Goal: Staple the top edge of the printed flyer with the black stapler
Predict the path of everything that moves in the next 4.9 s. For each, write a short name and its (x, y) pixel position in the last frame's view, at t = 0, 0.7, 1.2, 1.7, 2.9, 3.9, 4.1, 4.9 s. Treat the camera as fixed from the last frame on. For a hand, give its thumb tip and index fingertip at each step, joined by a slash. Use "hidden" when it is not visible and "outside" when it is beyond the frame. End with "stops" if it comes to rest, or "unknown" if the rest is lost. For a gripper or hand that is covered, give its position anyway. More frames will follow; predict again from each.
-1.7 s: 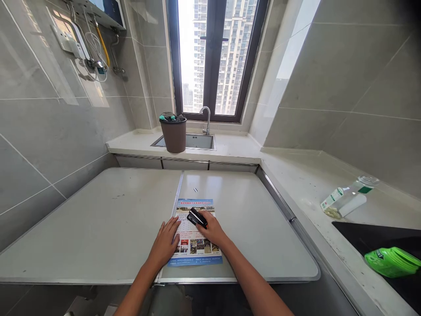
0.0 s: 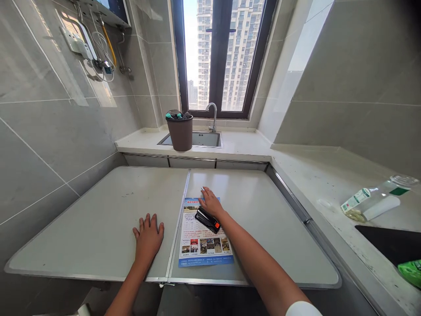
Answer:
printed flyer: (203, 232) (203, 232) (214, 231) (249, 229) (205, 234) (227, 236) (229, 235) (229, 229)
black stapler: (207, 220) (207, 221) (218, 220) (252, 219) (209, 222) (231, 225) (233, 223) (233, 218)
left hand: (159, 224)/(154, 216) (159, 223)/(153, 216) (159, 223)/(154, 216) (159, 223)/(154, 216) (160, 223)/(154, 216) (173, 221)/(174, 217) (207, 229)/(210, 219) (209, 231)/(211, 220)
right hand: (199, 199)/(200, 191) (198, 201)/(200, 191) (209, 201)/(209, 192) (240, 200)/(237, 191) (201, 203)/(200, 194) (220, 203)/(218, 195) (224, 197)/(221, 196) (238, 224)/(234, 216)

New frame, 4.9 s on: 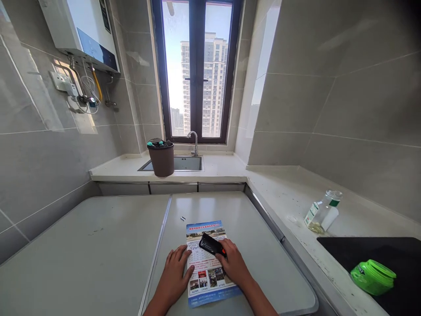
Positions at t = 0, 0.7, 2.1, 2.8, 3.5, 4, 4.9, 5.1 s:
black stapler: (212, 246) (214, 245) (216, 246) (221, 248) (208, 243) (205, 247) (213, 244) (211, 244)
left hand: (190, 266)/(192, 252) (190, 264)/(193, 251) (191, 262)/(190, 247) (192, 262)/(192, 251) (187, 228)/(192, 228) (189, 237)/(193, 230) (191, 239)/(192, 238) (198, 244)/(198, 246)
right hand: (219, 253)/(215, 243) (231, 239)/(226, 245) (221, 245)/(221, 233) (222, 251)/(218, 241) (214, 249)/(206, 244) (210, 256)/(202, 253) (218, 248)/(217, 243) (217, 244)/(215, 240)

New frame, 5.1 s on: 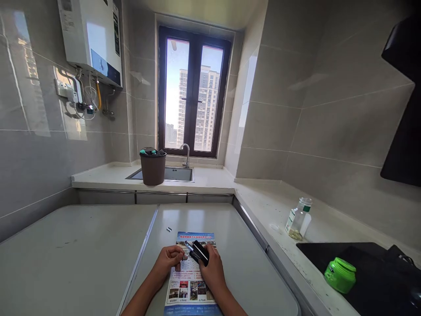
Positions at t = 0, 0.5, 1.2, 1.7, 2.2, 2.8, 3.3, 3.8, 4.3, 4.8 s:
strip of staples: hidden hidden (213, 233) (219, 228) (224, 224) stops
left hand: (184, 253)/(184, 256) (187, 267)/(189, 260) (165, 238)/(164, 252) (162, 238)/(159, 249) (168, 233)/(169, 239) (167, 246)/(171, 246) (174, 243)/(176, 246) (172, 238)/(172, 245) (180, 248)/(179, 245) (182, 257)/(187, 256)
right hand: (203, 253)/(202, 249) (187, 273)/(182, 262) (214, 236)/(214, 228) (225, 227)/(226, 221) (224, 241)/(224, 242) (225, 241)/(223, 241) (224, 241)/(222, 243) (201, 269)/(200, 249) (206, 263)/(199, 248) (206, 265)/(197, 250)

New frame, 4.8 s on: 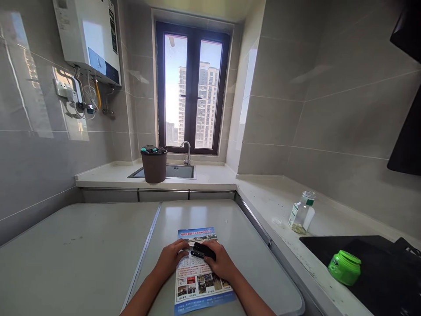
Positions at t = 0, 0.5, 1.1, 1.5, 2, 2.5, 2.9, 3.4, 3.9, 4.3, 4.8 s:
printed flyer: (201, 268) (201, 268) (201, 268) (201, 268) (201, 268) (201, 268) (201, 268) (194, 272) (190, 268) (189, 271) (190, 271)
black stapler: (203, 251) (202, 254) (202, 254) (206, 250) (204, 260) (203, 250) (202, 254) (223, 235) (220, 243) (215, 244) (211, 246)
left hand: (185, 253)/(190, 252) (185, 251)/(190, 251) (185, 251)/(189, 251) (183, 250)/(188, 250) (189, 262)/(191, 256) (187, 243)/(183, 246) (186, 245)/(187, 239) (180, 244)/(187, 242) (177, 241)/(184, 238) (180, 244)/(187, 239) (181, 248)/(188, 240)
right hand: (209, 260)/(200, 246) (208, 262)/(200, 248) (207, 263)/(199, 249) (207, 256)/(203, 243) (205, 261)/(202, 250) (202, 255)/(202, 242) (201, 261)/(200, 245) (227, 236)/(223, 226) (221, 242)/(216, 235) (214, 244)/(209, 237) (213, 246)/(205, 238)

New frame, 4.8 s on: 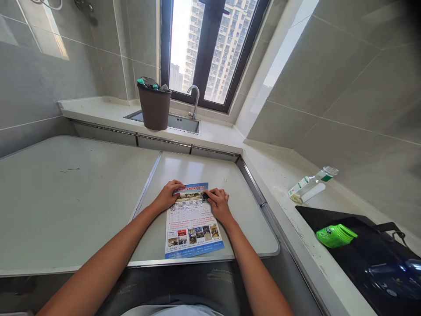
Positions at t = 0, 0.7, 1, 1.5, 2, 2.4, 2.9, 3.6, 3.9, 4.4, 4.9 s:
printed flyer: (191, 219) (192, 219) (191, 219) (191, 219) (192, 220) (193, 220) (193, 221) (212, 220) (227, 215) (226, 215) (205, 212)
black stapler: (207, 197) (207, 197) (206, 197) (206, 197) (208, 197) (223, 193) (208, 193) (209, 202) (224, 199) (227, 202) (205, 199)
left hand: (178, 194)/(186, 188) (178, 195)/(186, 189) (178, 195)/(186, 189) (177, 195)/(187, 189) (178, 195)/(186, 190) (180, 194)/(185, 190) (179, 185)/(181, 184) (164, 176)/(165, 180) (164, 177)/(166, 181) (164, 177)/(165, 182) (145, 172)/(138, 184)
right hand: (210, 197)/(203, 190) (210, 198)/(201, 192) (210, 198)/(202, 193) (212, 200)/(201, 192) (213, 201)/(204, 191) (229, 197)/(225, 187) (212, 197)/(209, 185) (213, 205)/(209, 193) (227, 202)/(225, 191) (225, 185)/(224, 181) (202, 184)/(199, 177)

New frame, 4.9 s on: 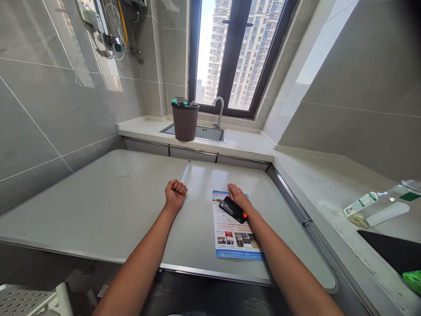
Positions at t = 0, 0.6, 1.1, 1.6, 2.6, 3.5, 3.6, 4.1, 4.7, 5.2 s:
printed flyer: (235, 224) (194, 220) (200, 224) (200, 224) (200, 225) (200, 224) (200, 225) (210, 225) (230, 227) (228, 227)
black stapler: (234, 210) (194, 205) (200, 207) (200, 207) (200, 208) (200, 207) (200, 208) (209, 208) (229, 212) (227, 212)
left hand: (178, 180)/(173, 191) (170, 179)/(166, 191) (172, 180)/(167, 191) (172, 179)/(168, 190) (174, 179)/(169, 190) (174, 179)/(169, 190) (174, 179)/(169, 190) (174, 180)/(170, 190) (178, 180)/(172, 190) (180, 180)/(174, 190)
right hand: (230, 193)/(226, 186) (198, 188)/(199, 177) (204, 191)/(205, 182) (204, 191)/(206, 183) (205, 190)/(205, 183) (205, 191)/(205, 184) (205, 191)/(205, 184) (213, 192)/(212, 185) (233, 196)/(231, 188) (231, 195)/(231, 188)

